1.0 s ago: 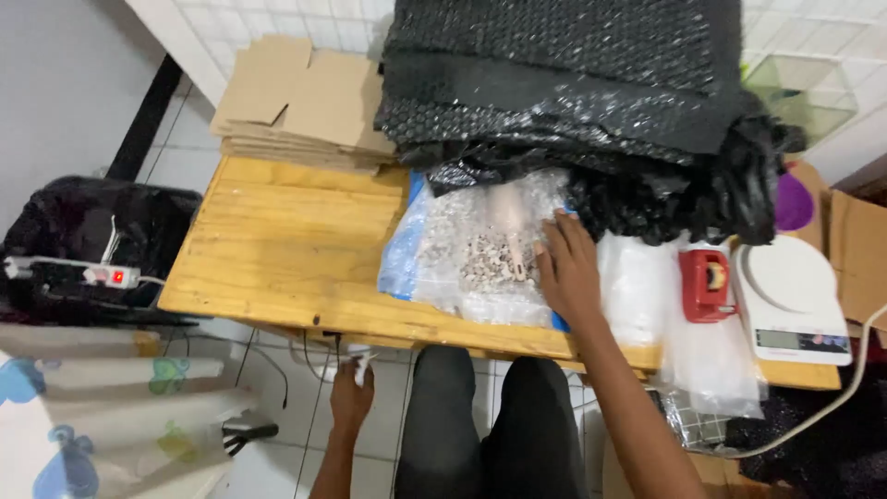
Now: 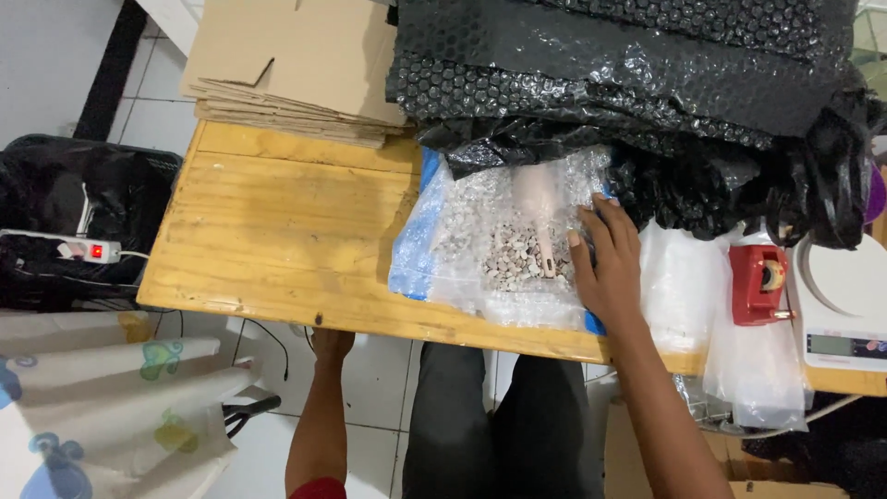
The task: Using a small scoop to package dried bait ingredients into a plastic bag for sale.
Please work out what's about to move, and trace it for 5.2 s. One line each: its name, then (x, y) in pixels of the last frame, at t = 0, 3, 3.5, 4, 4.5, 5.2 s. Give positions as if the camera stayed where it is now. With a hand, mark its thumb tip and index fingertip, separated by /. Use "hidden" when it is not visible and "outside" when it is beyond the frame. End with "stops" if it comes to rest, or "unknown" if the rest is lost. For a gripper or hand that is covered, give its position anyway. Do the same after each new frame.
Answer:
right hand: (571, 233)/(579, 209) (271, 346)/(279, 343) unknown

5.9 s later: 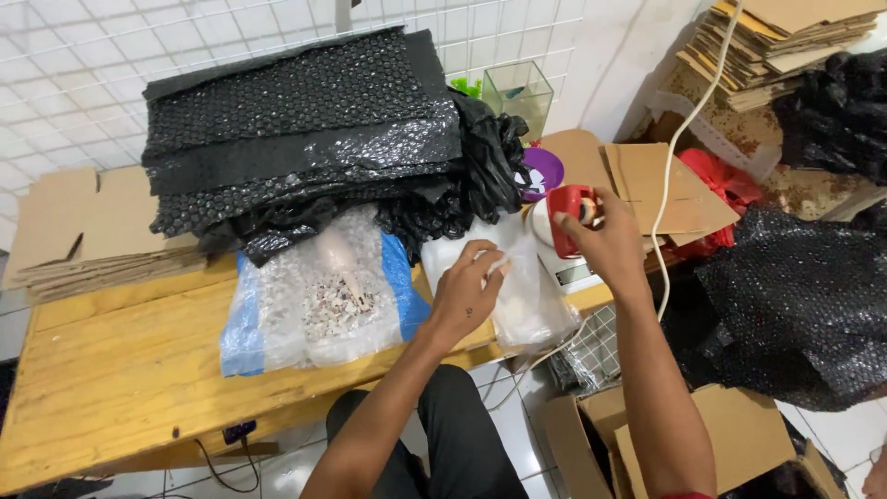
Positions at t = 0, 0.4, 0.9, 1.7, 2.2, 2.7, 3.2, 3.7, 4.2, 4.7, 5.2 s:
red tape dispenser: (572, 219) (517, 259) (511, 265) stops
clear plastic bag: (518, 284) (436, 253) (357, 272) (353, 278) (353, 284) (351, 283) (350, 286) (346, 286) (355, 280) stops
left hand: (500, 271)/(503, 258) (435, 287)/(442, 264) (373, 321)/(379, 295) (376, 355)/(376, 350) (358, 350)/(360, 339) (344, 349)/(357, 334) (345, 344)/(359, 334) (334, 350)/(342, 337) (341, 341)/(338, 334) (334, 340)/(334, 334) (344, 325)/(341, 324)
right hand: (557, 221)/(583, 195) (507, 263)/(533, 235) (425, 315)/(421, 287) (409, 302)/(412, 290) (389, 328)/(400, 297) (400, 328)/(393, 303) (394, 342)/(393, 320) (394, 324)/(383, 324) (407, 329)/(400, 325) (406, 327)/(397, 317) (399, 318)/(396, 317)

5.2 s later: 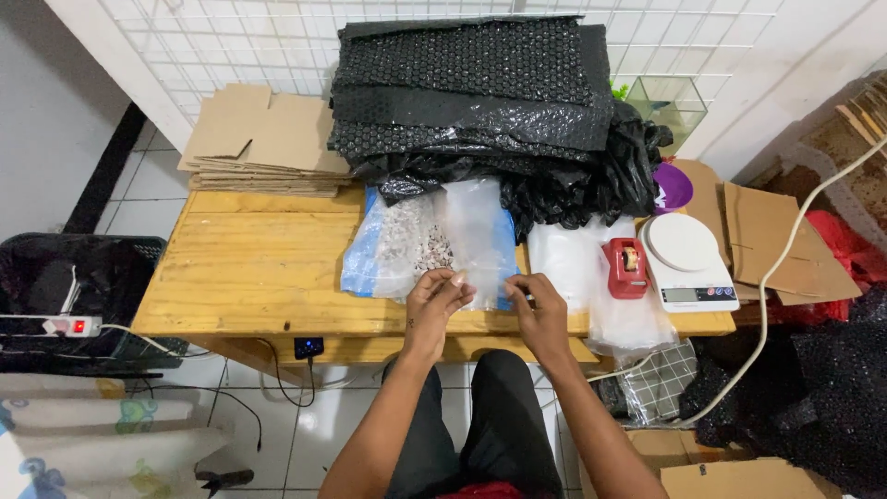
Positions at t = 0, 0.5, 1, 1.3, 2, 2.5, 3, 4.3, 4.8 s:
clear plastic bag: (478, 240) (472, 245) (476, 248) (477, 248) (485, 254) (488, 255) (489, 257) (488, 252) (482, 252)
left hand: (460, 277)/(456, 276) (459, 275)/(463, 281) (460, 284)/(445, 290) (465, 284)/(443, 283) (458, 282)/(437, 279) (450, 285)/(439, 275) (445, 275)/(436, 280) (447, 280)/(449, 270) (447, 286)/(448, 285)
right hand: (510, 285)/(507, 284) (509, 275)/(505, 282) (502, 285)/(503, 284) (492, 289)/(508, 286) (498, 296)/(499, 289) (505, 292)/(506, 286) (502, 300)/(500, 290) (515, 287)/(510, 274) (513, 288)/(516, 281)

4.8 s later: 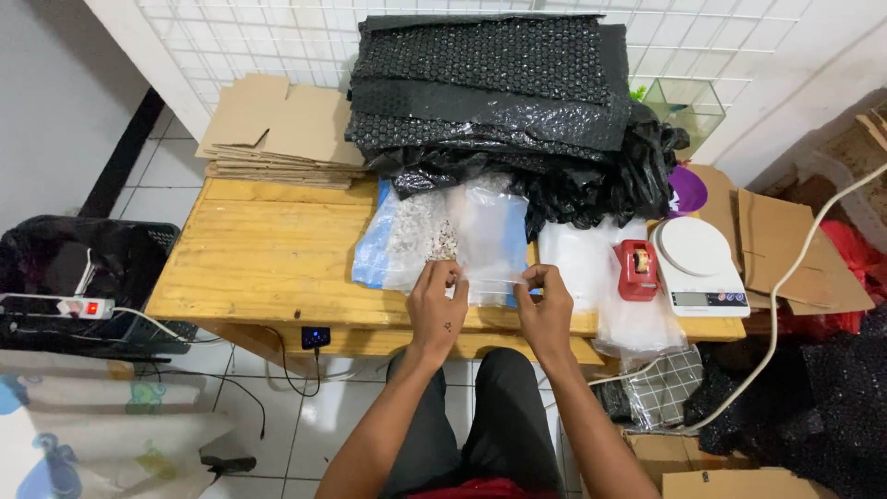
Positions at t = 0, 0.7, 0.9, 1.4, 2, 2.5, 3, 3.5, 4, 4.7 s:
clear plastic bag: (493, 247) (502, 248) (501, 249) (502, 249) (502, 249) (508, 254) (488, 235) (496, 250) (499, 258) (504, 267)
left hand: (457, 279)/(459, 278) (466, 285)/(468, 267) (465, 285)/(468, 274) (467, 281)/(469, 279) (470, 280)/(471, 270) (468, 279)/(473, 271) (455, 269)/(467, 250) (460, 289)/(463, 282) (478, 300)/(473, 279) (520, 326)/(498, 279)
right hand: (522, 284)/(526, 278) (530, 296)/(526, 275) (527, 294)/(525, 277) (529, 290)/(530, 286) (529, 288)/(529, 273) (528, 292)/(532, 280) (521, 273)/(517, 259) (515, 302)/(516, 284) (534, 299)/(533, 272) (543, 311)/(540, 282)

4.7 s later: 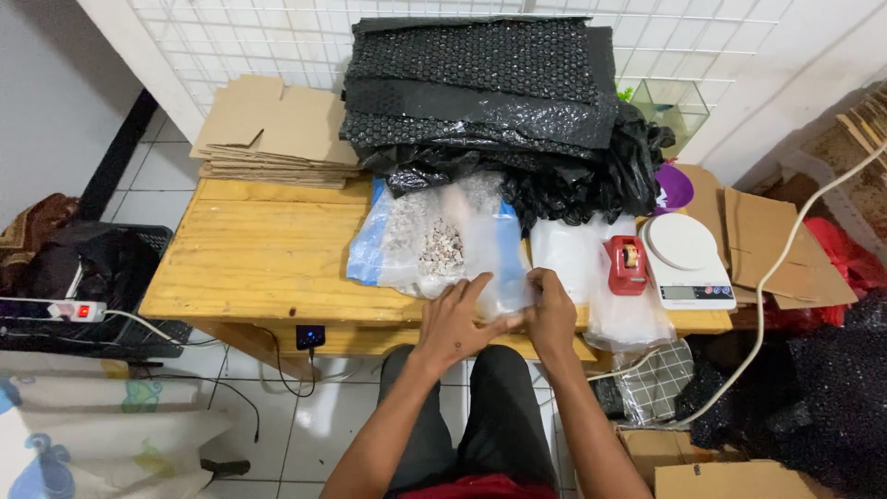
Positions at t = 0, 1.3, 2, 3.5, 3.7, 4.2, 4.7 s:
clear plastic bag: (496, 262) (504, 246) (491, 247) stops
left hand: (512, 318)/(490, 273) (523, 305)/(506, 273) (471, 284)/(470, 280) (465, 277)/(474, 263) (463, 288)/(468, 259) (460, 284)/(462, 257) (461, 279)/(457, 247)
right hand: (535, 306)/(532, 277) (550, 295)/(552, 273) (520, 290)/(523, 278) (521, 287)/(524, 276) (521, 282)/(519, 263) (512, 290)/(518, 275) (514, 286)/(511, 259)

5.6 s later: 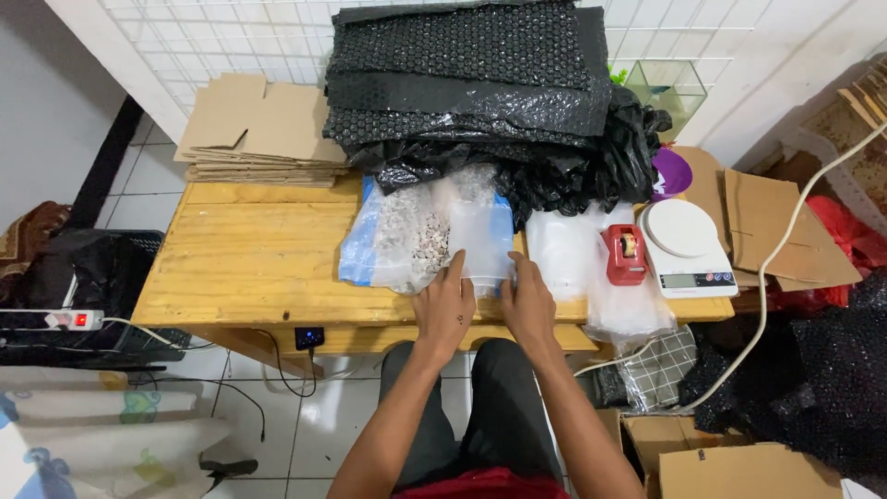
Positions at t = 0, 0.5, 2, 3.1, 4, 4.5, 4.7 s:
clear plastic bag: (480, 248) (480, 250) (477, 256) (466, 319) (469, 310) (465, 311) (475, 279)
left hand: (463, 279)/(461, 251) (459, 284)/(461, 264) (460, 287)/(458, 262) (443, 268)/(445, 280) (443, 271)/(441, 275) (445, 271)/(438, 268) (457, 274)/(431, 243)
right hand: (507, 283)/(509, 255) (513, 285)/(508, 263) (509, 286)/(510, 269) (503, 302)/(483, 277) (514, 285)/(514, 280) (507, 287)/(502, 284) (518, 274)/(515, 277)

